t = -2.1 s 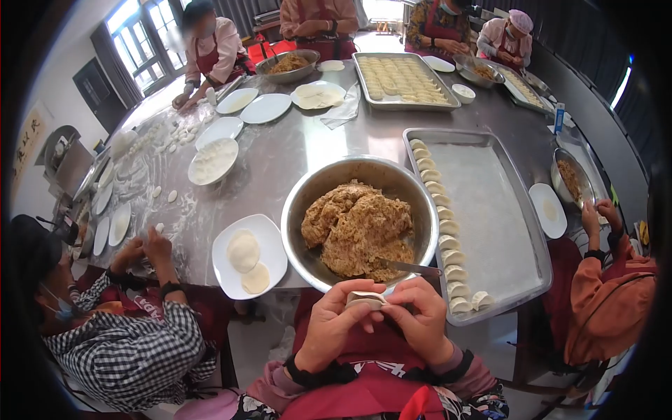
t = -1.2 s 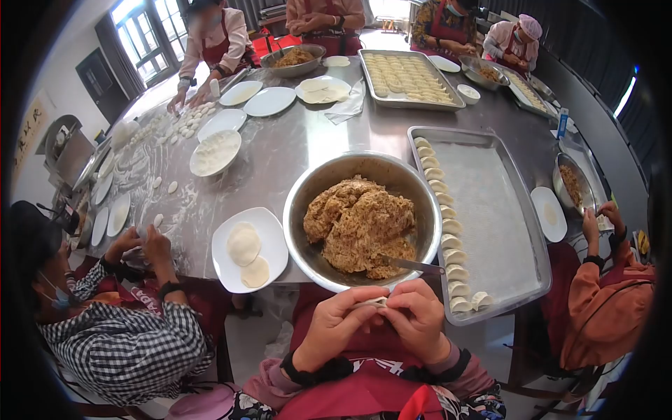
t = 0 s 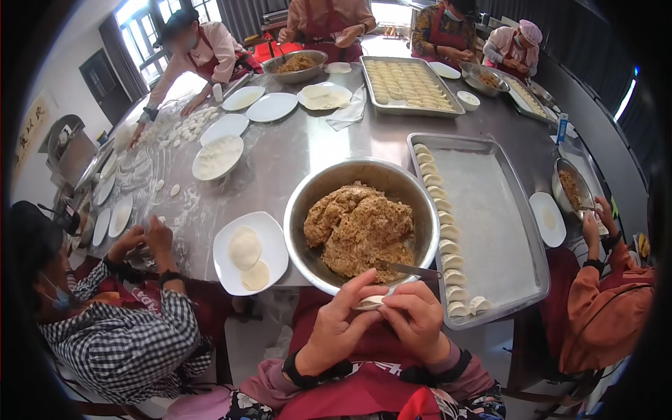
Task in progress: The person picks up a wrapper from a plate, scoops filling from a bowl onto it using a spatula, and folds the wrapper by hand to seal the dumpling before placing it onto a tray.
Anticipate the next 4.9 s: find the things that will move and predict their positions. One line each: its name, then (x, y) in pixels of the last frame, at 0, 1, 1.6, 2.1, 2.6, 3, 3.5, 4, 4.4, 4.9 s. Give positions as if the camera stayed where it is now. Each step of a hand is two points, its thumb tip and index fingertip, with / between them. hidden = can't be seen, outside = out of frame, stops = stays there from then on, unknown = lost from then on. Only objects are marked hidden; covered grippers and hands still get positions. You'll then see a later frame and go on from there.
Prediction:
crescent dumpling: (371, 303) (377, 300) (384, 302) (381, 305) (381, 307) (384, 307) (385, 311) (388, 315) (388, 326) (389, 322)
left hand: (377, 314)/(378, 278) (368, 299)/(372, 274) (379, 308)/(386, 284) (379, 309)/(386, 282) (380, 309)/(382, 280) (381, 312)/(381, 282) (381, 314)/(378, 279) (386, 317)/(377, 277) stops

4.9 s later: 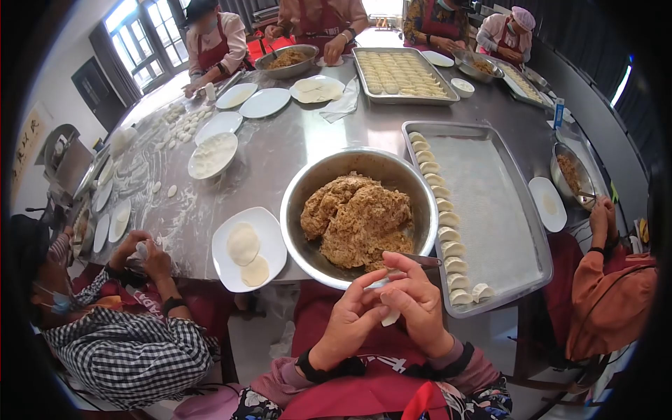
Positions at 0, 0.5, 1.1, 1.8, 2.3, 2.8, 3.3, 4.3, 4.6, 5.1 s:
crescent dumpling: (390, 313) (345, 305) (365, 301) (370, 305) (374, 297) (396, 286) (398, 287) (385, 295) (387, 298) (399, 295)
left hand: (387, 309)/(383, 271) (343, 309)/(335, 272) (364, 303)/(364, 278) (375, 304)/(373, 284) (383, 311)/(376, 277) (356, 282)/(385, 271) (350, 274)/(391, 269) (366, 275)/(403, 280) (363, 272)/(402, 272) (364, 269)/(411, 270)
right hand: (389, 295)/(380, 290) (382, 241)/(380, 240) (366, 313)/(355, 290) (372, 311)/(362, 299) (381, 298)/(372, 285) (392, 285)/(389, 264) (401, 289)/(396, 270) (387, 310)/(380, 301) (393, 301)/(385, 288) (415, 286)/(400, 275)

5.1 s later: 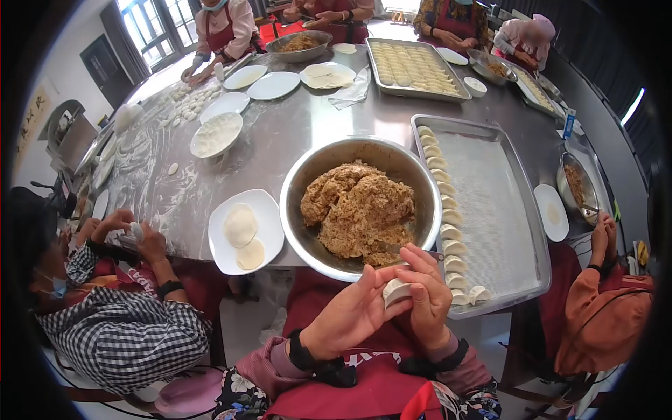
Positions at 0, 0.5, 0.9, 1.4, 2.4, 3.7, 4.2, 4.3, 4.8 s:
crescent dumpling: (396, 291) (391, 289) (396, 294) (395, 301) (409, 303) (483, 261) (476, 278) stops
left hand: (363, 261)/(410, 266) (352, 264)/(402, 264) (359, 263)/(405, 267) (381, 279)/(421, 287) (374, 273)/(411, 266) (312, 260)/(348, 251) (284, 262)/(315, 253) stops
right hand: (413, 282)/(399, 270) (401, 308)/(403, 272) (396, 312)/(396, 287) (391, 320)/(390, 313) (405, 317)/(405, 285) (486, 261)/(485, 255) (477, 278)/(479, 274) (477, 278)/(478, 274) (485, 282)/(489, 270)

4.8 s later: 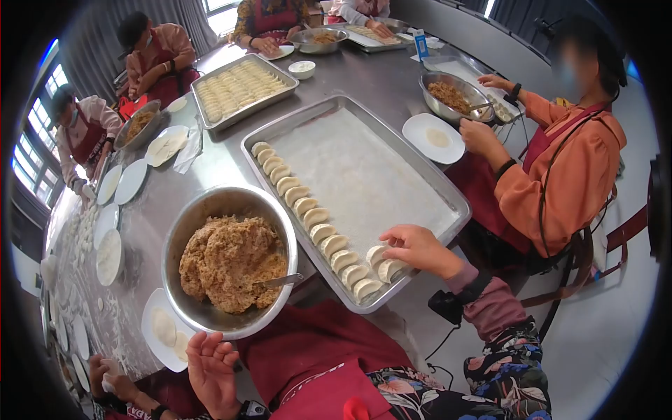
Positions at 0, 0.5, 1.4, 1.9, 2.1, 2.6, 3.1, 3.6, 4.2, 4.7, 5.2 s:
round dough wrapper: (164, 327) (164, 327) (164, 327) (164, 327) (164, 327) (163, 326) (163, 327) (169, 330) (174, 342) stops
left hand: (184, 350)/(201, 333) (188, 347)/(202, 331) (184, 346)/(197, 329) (172, 351)/(182, 336) (154, 357)/(160, 343) (161, 336)/(148, 326) (161, 331)/(152, 322) (165, 333)/(160, 329) (169, 348)/(162, 345) (176, 347)/(168, 354) (174, 345)/(169, 341)
right hand: (386, 257)/(385, 241) (382, 253)/(382, 245) (389, 248)/(389, 242) (395, 260)/(396, 250) (402, 255)/(398, 246) (323, 282)/(319, 269) (299, 326)/(297, 320) (301, 334)/(296, 328) (305, 336)/(299, 331) (304, 336)/(297, 332) (303, 341)/(298, 334)

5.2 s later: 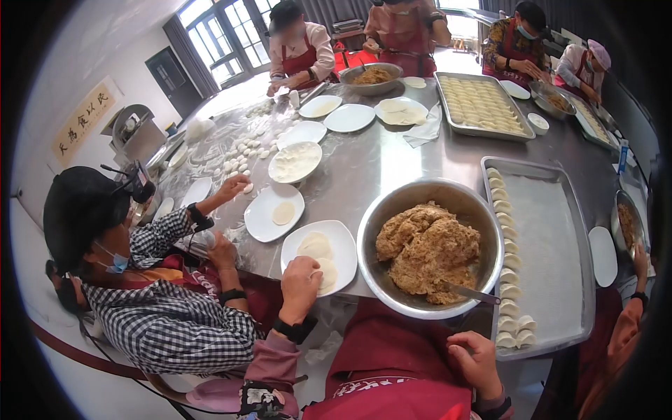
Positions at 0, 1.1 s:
round dough wrapper: (323, 274) (317, 262)
left hand: (319, 275)/(318, 268) (306, 267)/(306, 261)

